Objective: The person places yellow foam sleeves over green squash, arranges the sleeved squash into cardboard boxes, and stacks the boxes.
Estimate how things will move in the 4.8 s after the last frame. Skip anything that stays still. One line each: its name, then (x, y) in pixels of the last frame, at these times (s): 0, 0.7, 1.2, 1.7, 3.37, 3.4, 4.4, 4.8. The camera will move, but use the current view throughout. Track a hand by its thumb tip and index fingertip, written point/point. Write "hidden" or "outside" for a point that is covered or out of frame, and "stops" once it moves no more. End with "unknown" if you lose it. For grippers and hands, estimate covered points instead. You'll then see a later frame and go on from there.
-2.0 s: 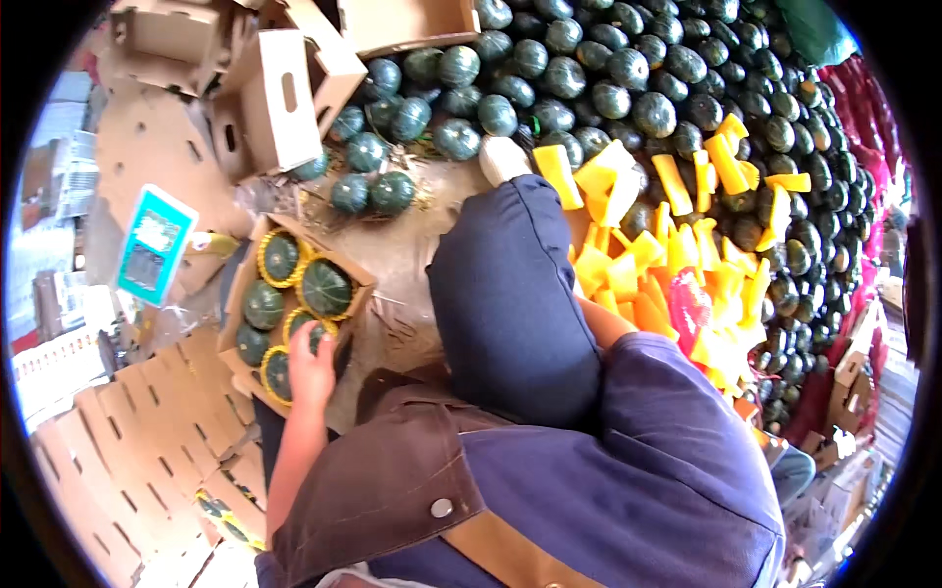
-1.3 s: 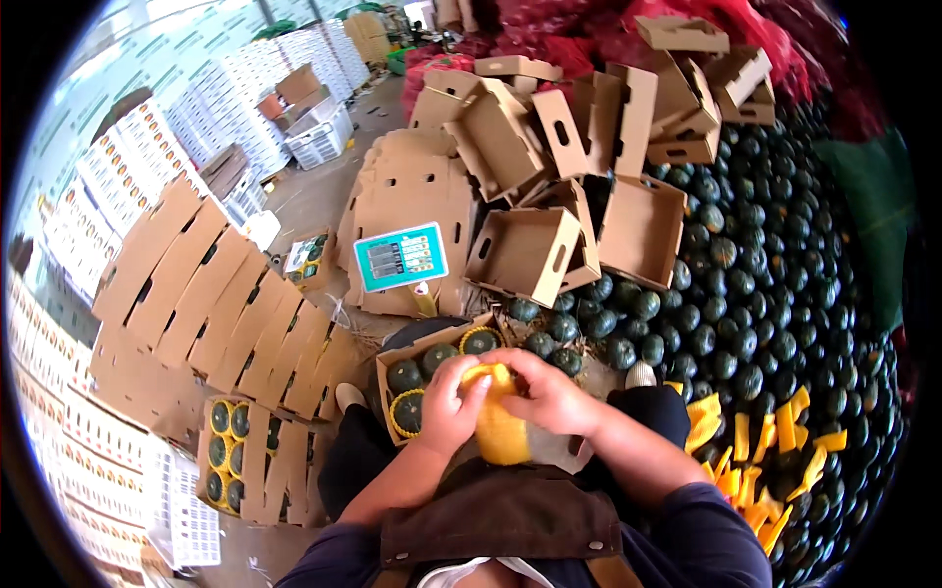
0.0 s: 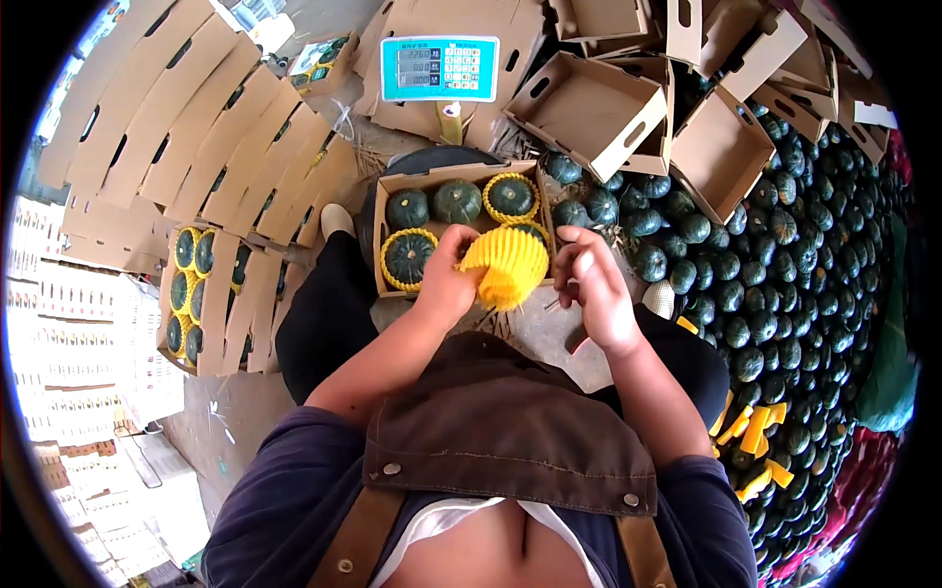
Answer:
yellow foam net sleeve: (506, 266) (532, 283) (532, 280) (590, 228) (488, 229) (497, 233) (487, 243) (453, 210)
dark green squash: (456, 203) (456, 203) (463, 201) (528, 234) (496, 200) (503, 206) (500, 242) (461, 209)
left hand: (491, 267)/(485, 245) (526, 263)/(535, 270) (478, 213)/(456, 181) (444, 205)/(471, 186) (427, 193)/(495, 165) (440, 196)/(505, 173) (456, 226)/(481, 228) (428, 232)/(428, 205)
right hand: (572, 262)/(556, 241) (568, 267)/(533, 267) (566, 274)/(525, 271) (549, 278)/(566, 206) (551, 285)/(557, 230) (574, 252)/(571, 210) (490, 269)/(497, 204) (451, 232)/(447, 188)

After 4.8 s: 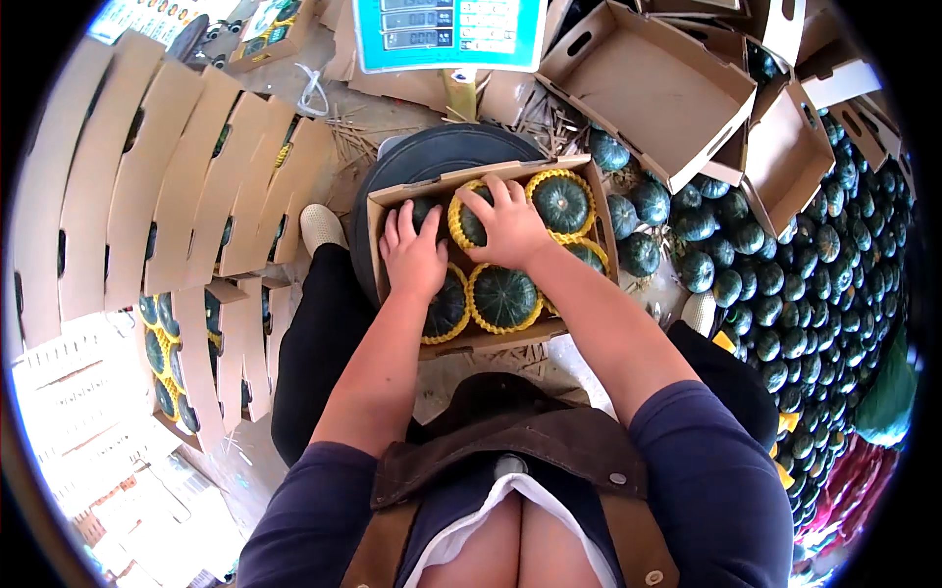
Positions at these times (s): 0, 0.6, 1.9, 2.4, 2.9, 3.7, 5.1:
yellow foam net sleeve: hidden hidden (670, 493) (642, 449) (562, 360) (609, 419) (634, 399)
dark green squash: (419, 220) (419, 220) (419, 220) (419, 220) (419, 220) (419, 220) (579, 354)
left hand: (438, 245)/(435, 209) (406, 255)/(412, 221) (712, 460)/(723, 432) (612, 452)/(636, 418) (548, 379)/(561, 341) (569, 324)/(568, 316) (594, 396)/(557, 305)
right hand: (472, 250)/(462, 189) (774, 302)/(777, 287) (686, 519)/(764, 435) (747, 428)/(724, 417) (673, 409)/(665, 380) (678, 430)/(600, 390) (601, 469)/(610, 399)

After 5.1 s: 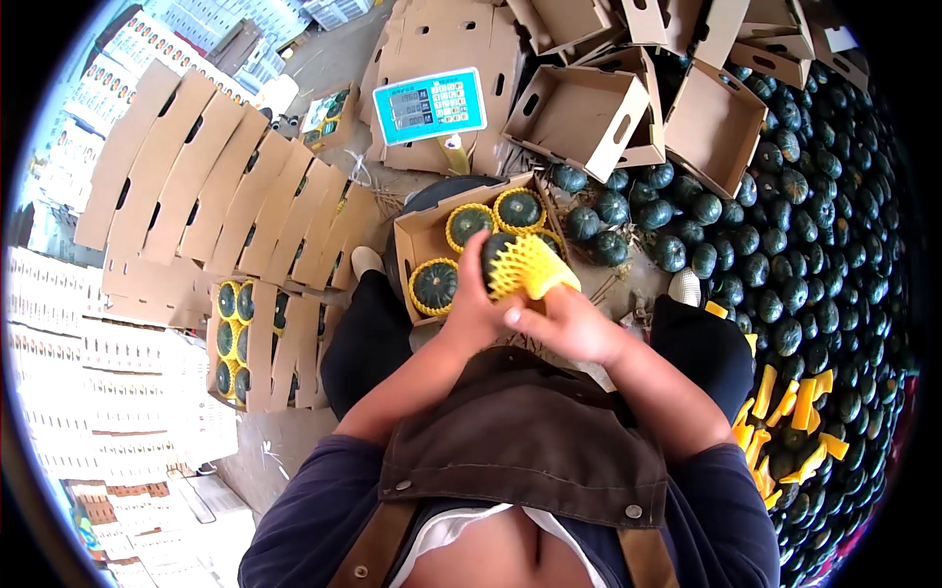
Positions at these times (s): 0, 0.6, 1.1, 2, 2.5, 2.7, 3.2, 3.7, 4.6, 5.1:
cardboard box of squash: (474, 247) (474, 247) (474, 247) (474, 247) (474, 247) (474, 247) (474, 247) (474, 247) (406, 245) (209, 385)
yellow foam net sleeve: (534, 269) (440, 250) (518, 250) (498, 257) (455, 259) (454, 256) (459, 261) (204, 373) stops
dark green squash: (503, 260) (457, 233) (517, 245) (474, 242) (445, 247) (448, 247) (455, 257) (204, 372) stops
left hand: (522, 290)/(487, 235) (402, 237)/(457, 197) (496, 269)/(484, 218) (457, 263)/(450, 253) (471, 285)/(457, 271) (470, 287)/(455, 269) (464, 286)/(448, 266) (381, 262)/(366, 264) (347, 317)/(333, 290) (228, 474)/(219, 453)
right hand: (517, 319)/(514, 268) (494, 346)/(493, 287) (570, 226)/(560, 200) (466, 271)/(460, 218) (423, 258)/(419, 220) (427, 257)/(420, 219) (431, 261)/(426, 230) (625, 261)/(630, 267) (527, 234)/(524, 211) (255, 321)/(258, 284)

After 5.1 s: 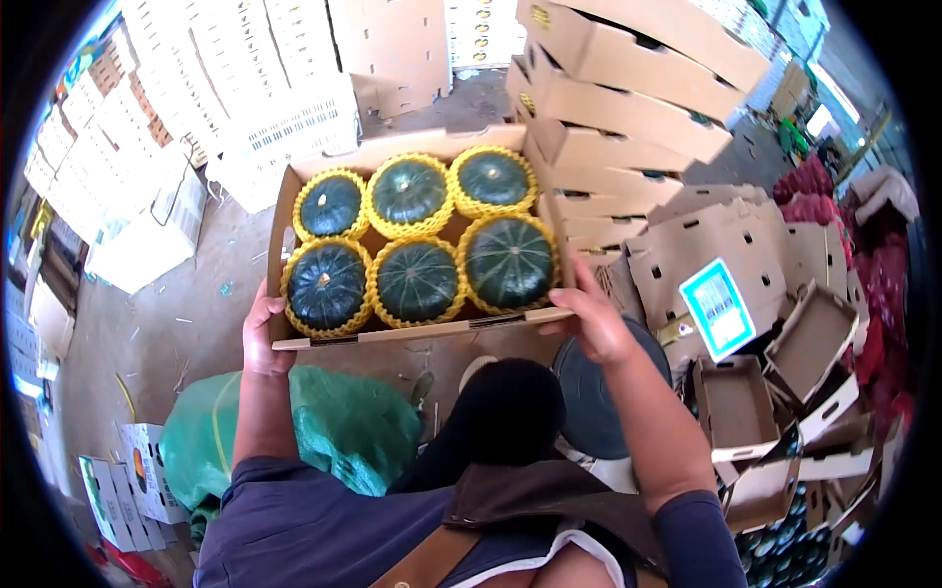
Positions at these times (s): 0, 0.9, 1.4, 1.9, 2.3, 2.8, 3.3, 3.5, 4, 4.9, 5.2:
cardboard box of squash: (415, 238) (411, 185) (434, 190) stops
empty cardboard box: (736, 407) (736, 407) (736, 407) (736, 407) (731, 409) (713, 418) (714, 397) (694, 396) (704, 409) (642, 398) (640, 393)
left hand: (279, 300)/(290, 262) (330, 219)/(333, 202) (319, 216)/(328, 206) (396, 202)/(395, 188) (601, 435)/(610, 420) (631, 427)/(638, 398) (686, 418)/(666, 371) (668, 411)/(649, 354) (667, 407)/(653, 356) (624, 369)/(618, 334) (629, 395)/(628, 369)
right hand: (555, 295)/(562, 252) (509, 212)/(508, 207) (561, 344)/(559, 328) (696, 494)/(699, 489) (697, 451)/(701, 445) (770, 493)/(764, 485) (730, 508)/(727, 494) (745, 515)/(750, 511) (700, 468)/(706, 454) (618, 455)/(636, 444) (642, 501)/(651, 488)

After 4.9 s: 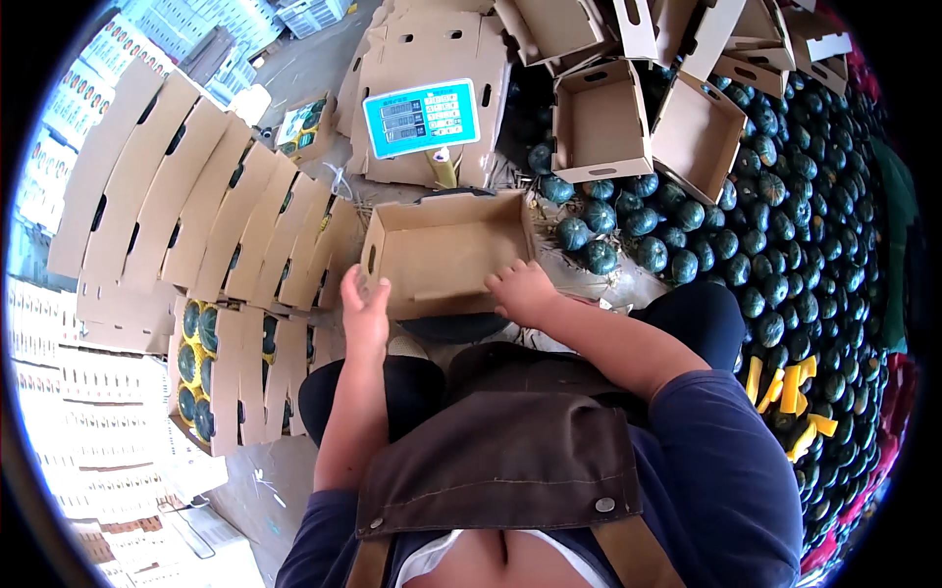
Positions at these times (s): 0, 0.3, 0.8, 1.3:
left hand: (383, 281)/(357, 267) (422, 281)/(404, 264) (462, 321)/(435, 298) (449, 335)/(431, 304)
right hand: (498, 309)/(496, 284) (563, 312)/(561, 289) (681, 263)/(678, 257) (599, 320)/(599, 320)

